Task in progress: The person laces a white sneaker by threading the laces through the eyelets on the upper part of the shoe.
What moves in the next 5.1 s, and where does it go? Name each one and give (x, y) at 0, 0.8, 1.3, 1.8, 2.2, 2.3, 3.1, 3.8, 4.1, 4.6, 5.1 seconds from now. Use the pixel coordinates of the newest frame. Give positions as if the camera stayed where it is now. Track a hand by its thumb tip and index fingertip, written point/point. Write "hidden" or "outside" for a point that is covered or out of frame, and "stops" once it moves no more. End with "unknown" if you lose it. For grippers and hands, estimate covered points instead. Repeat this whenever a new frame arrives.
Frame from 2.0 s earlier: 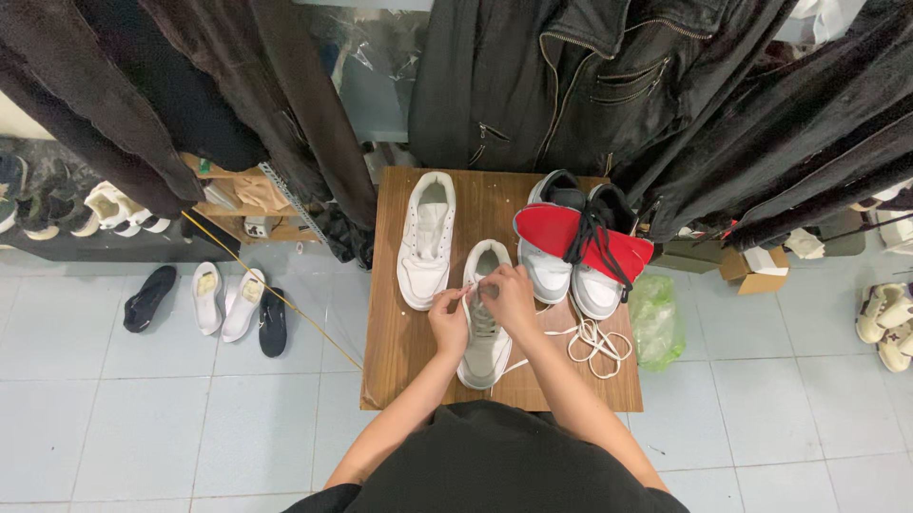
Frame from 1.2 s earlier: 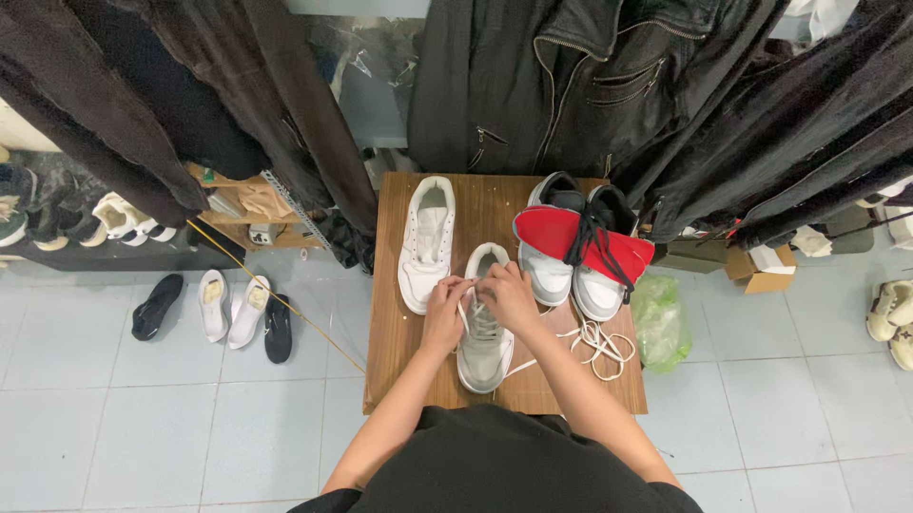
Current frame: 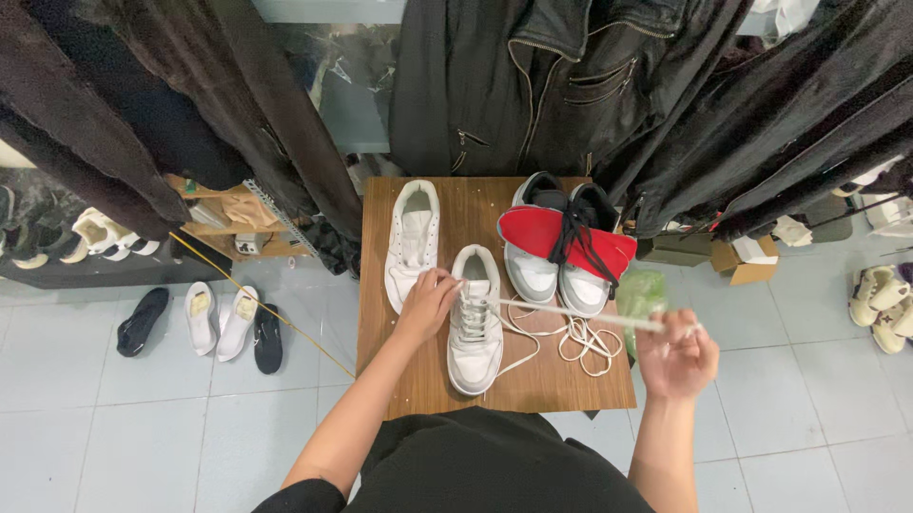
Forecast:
white shoelace: (484, 302) (476, 305) (478, 319) (479, 323) (472, 309) (470, 300) (486, 301) (473, 311) (474, 314) (484, 315) (487, 310)
left hand: (459, 293)/(462, 279) (473, 279)/(475, 272) (490, 303)/(499, 287) (483, 314)/(492, 300) (454, 289)/(451, 284) (375, 261)/(377, 255) (481, 292)/(487, 286) (451, 338)/(453, 333) (458, 346)/(461, 341) (476, 324)/(476, 314) (486, 295)/(489, 280)
right hand: (691, 330)/(683, 327) (487, 317)/(494, 310) (483, 346)/(483, 349) (482, 358)/(484, 362) (489, 357)/(490, 359) (505, 349)/(503, 350) (563, 309)/(565, 322) (535, 299)/(535, 294) (528, 290)/(526, 283) (511, 289)/(514, 283) (501, 289)/(506, 283)

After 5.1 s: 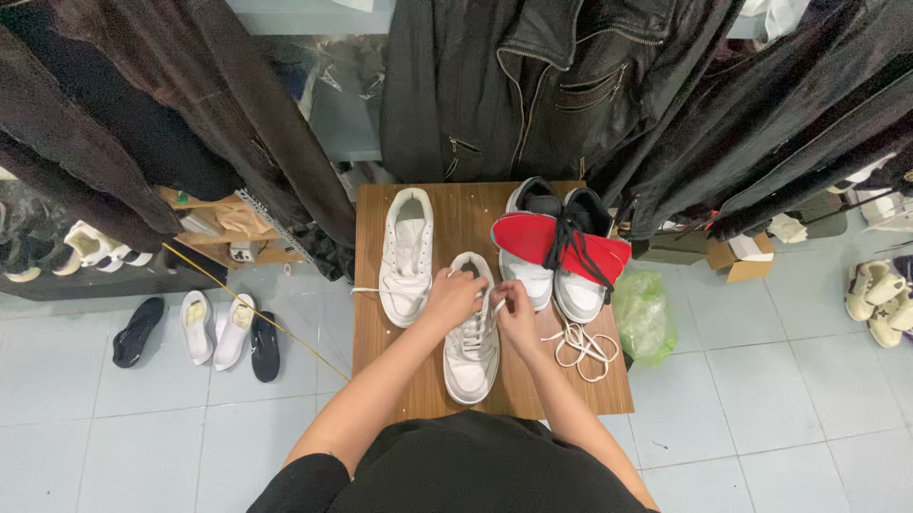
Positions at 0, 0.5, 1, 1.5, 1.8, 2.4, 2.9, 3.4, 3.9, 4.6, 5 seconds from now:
white shoelace: (481, 318) (480, 316) (468, 297) (458, 296) (468, 313) (464, 301) (454, 303) (450, 322) (448, 317) (449, 314) (462, 317)
left hand: (480, 303)/(483, 288) (481, 301)/(481, 296) (396, 253)/(397, 253) (385, 287)/(389, 291) (465, 320)/(475, 319) (405, 287)/(404, 275) (346, 287)/(341, 270) (391, 295)/(392, 276) (434, 293)/(436, 280) (447, 299)/(442, 296) (447, 292)/(451, 290)
right hand: (495, 296)/(500, 290) (492, 293)/(490, 289) (495, 291)/(490, 288) (489, 302)/(486, 287) (501, 287)/(496, 292) (518, 390)/(536, 390) (478, 313)/(482, 292) (463, 348)/(468, 340) (425, 396)/(423, 365) (447, 347)/(447, 334) (460, 300)/(459, 284)

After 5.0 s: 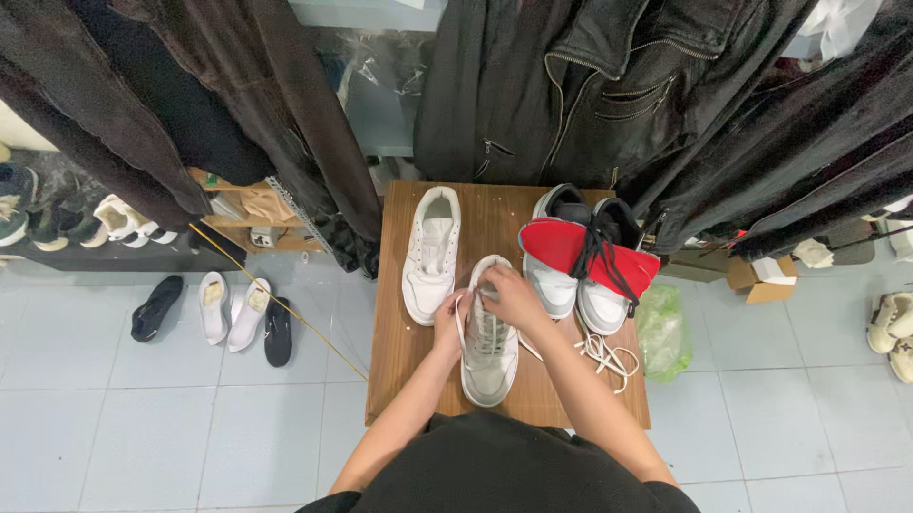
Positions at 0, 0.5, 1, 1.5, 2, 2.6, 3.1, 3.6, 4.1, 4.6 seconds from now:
white shoelace: (484, 319) (484, 318) (489, 302) (495, 295) (494, 299) (490, 313) (491, 325) (491, 319) (491, 316) (495, 334)
left hand: (470, 293)/(473, 290) (464, 291)/(474, 287) (467, 288)/(476, 287) (473, 299)/(475, 286) (485, 300)/(479, 293) (478, 284)/(472, 284) (481, 294)/(484, 297) (481, 295)/(484, 288) (485, 295)/(485, 295) (501, 307)/(492, 303)
right hand: (484, 301)/(484, 286) (486, 302)/(485, 295) (505, 278)/(506, 276) (596, 211)/(591, 217) (580, 216)/(576, 220) (491, 287)/(491, 286) (493, 321)/(494, 310) (493, 315)/(494, 306) (494, 298)/(500, 290) (524, 347)/(526, 351)

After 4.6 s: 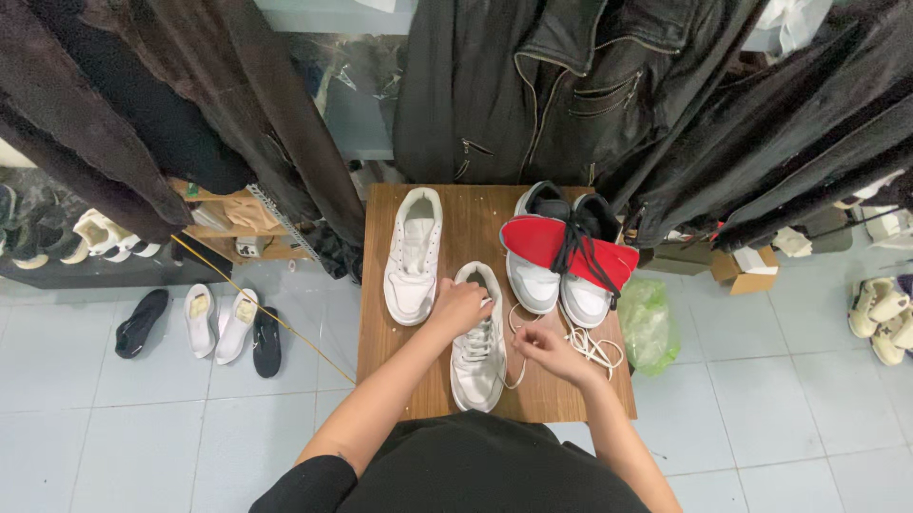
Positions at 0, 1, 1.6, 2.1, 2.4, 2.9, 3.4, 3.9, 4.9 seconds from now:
white shoelace: (486, 332) (487, 307) (478, 316) (482, 323) stops
left hand: (491, 305)/(482, 302) (487, 307)/(489, 298) (474, 318)/(474, 307) (483, 316)/(474, 302) (485, 316)/(477, 306) (479, 320)/(475, 309) (481, 316)/(473, 305) (473, 309)/(464, 303) (471, 309)/(469, 302)
right hand: (515, 344)/(518, 348) (506, 278)/(494, 267) (475, 297)/(479, 302) (492, 284)/(487, 274) (494, 305)/(498, 300) (494, 288)/(499, 283) (494, 293)/(490, 289) (505, 300)/(489, 301) (488, 304)/(487, 308)

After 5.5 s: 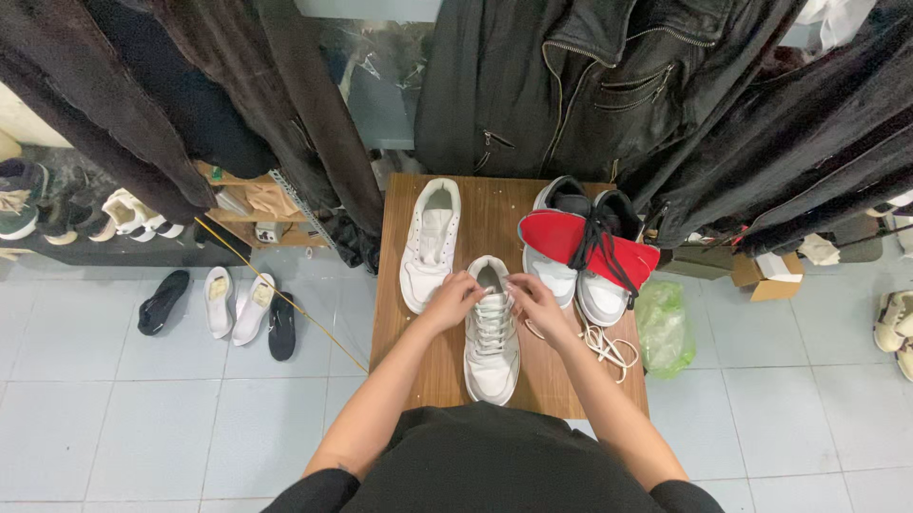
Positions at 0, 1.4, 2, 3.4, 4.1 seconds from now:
white sneaker: (491, 332) (488, 271) (492, 244) stops
white sneaker: (429, 245) (429, 244) (439, 259) (444, 270) (442, 276)
white shoelace: (491, 319) (488, 256) (492, 233) (488, 241) (488, 241)
white shoelace: (606, 349) (606, 349) (606, 349) (507, 339) (454, 372)
left hand: (485, 292)/(480, 294) (445, 304)/(399, 271) (461, 321)/(413, 291) (431, 266)/(422, 243) (449, 249)/(438, 239)
right hand: (511, 291)/(508, 285) (498, 313)/(486, 312) (489, 310)/(513, 286) (521, 354)/(529, 342) (449, 340)/(453, 357)

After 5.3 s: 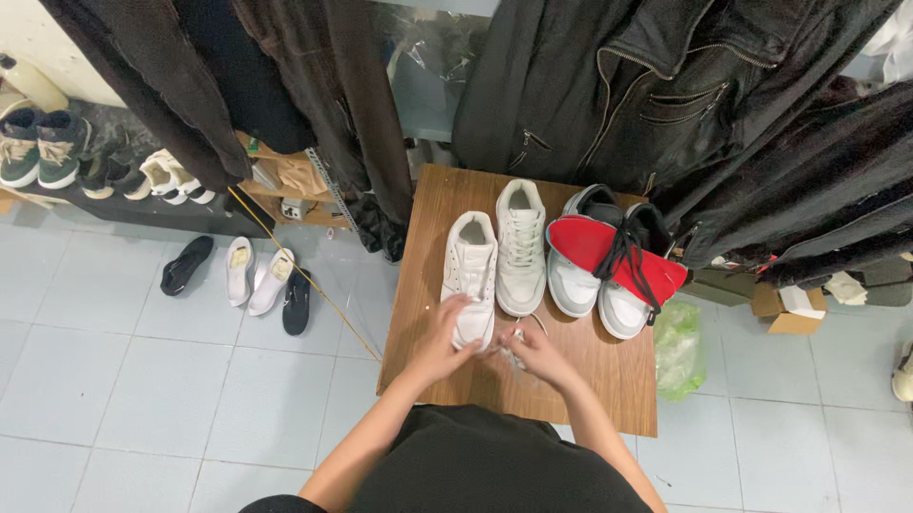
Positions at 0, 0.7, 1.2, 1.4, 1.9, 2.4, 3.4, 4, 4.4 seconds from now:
white shoelace: (514, 346) (473, 296) (493, 273) (509, 270) (522, 334) (478, 300) (488, 336) (463, 319) (462, 321)
left hand: (477, 343)/(467, 302) (434, 281)/(437, 282) (410, 277)/(418, 260) (403, 267)/(407, 255) (498, 320)/(495, 249) (434, 295)/(429, 309) (489, 346)/(488, 352) (417, 321)/(412, 333) (402, 328)/(397, 331)
right hand: (502, 336)/(497, 340) (520, 317)/(524, 309) (632, 288)/(650, 284) (692, 286)/(714, 290) (620, 319)/(645, 294) (564, 305)/(560, 291) (487, 350)/(488, 336) (565, 320)/(570, 314) (581, 311)/(588, 312)

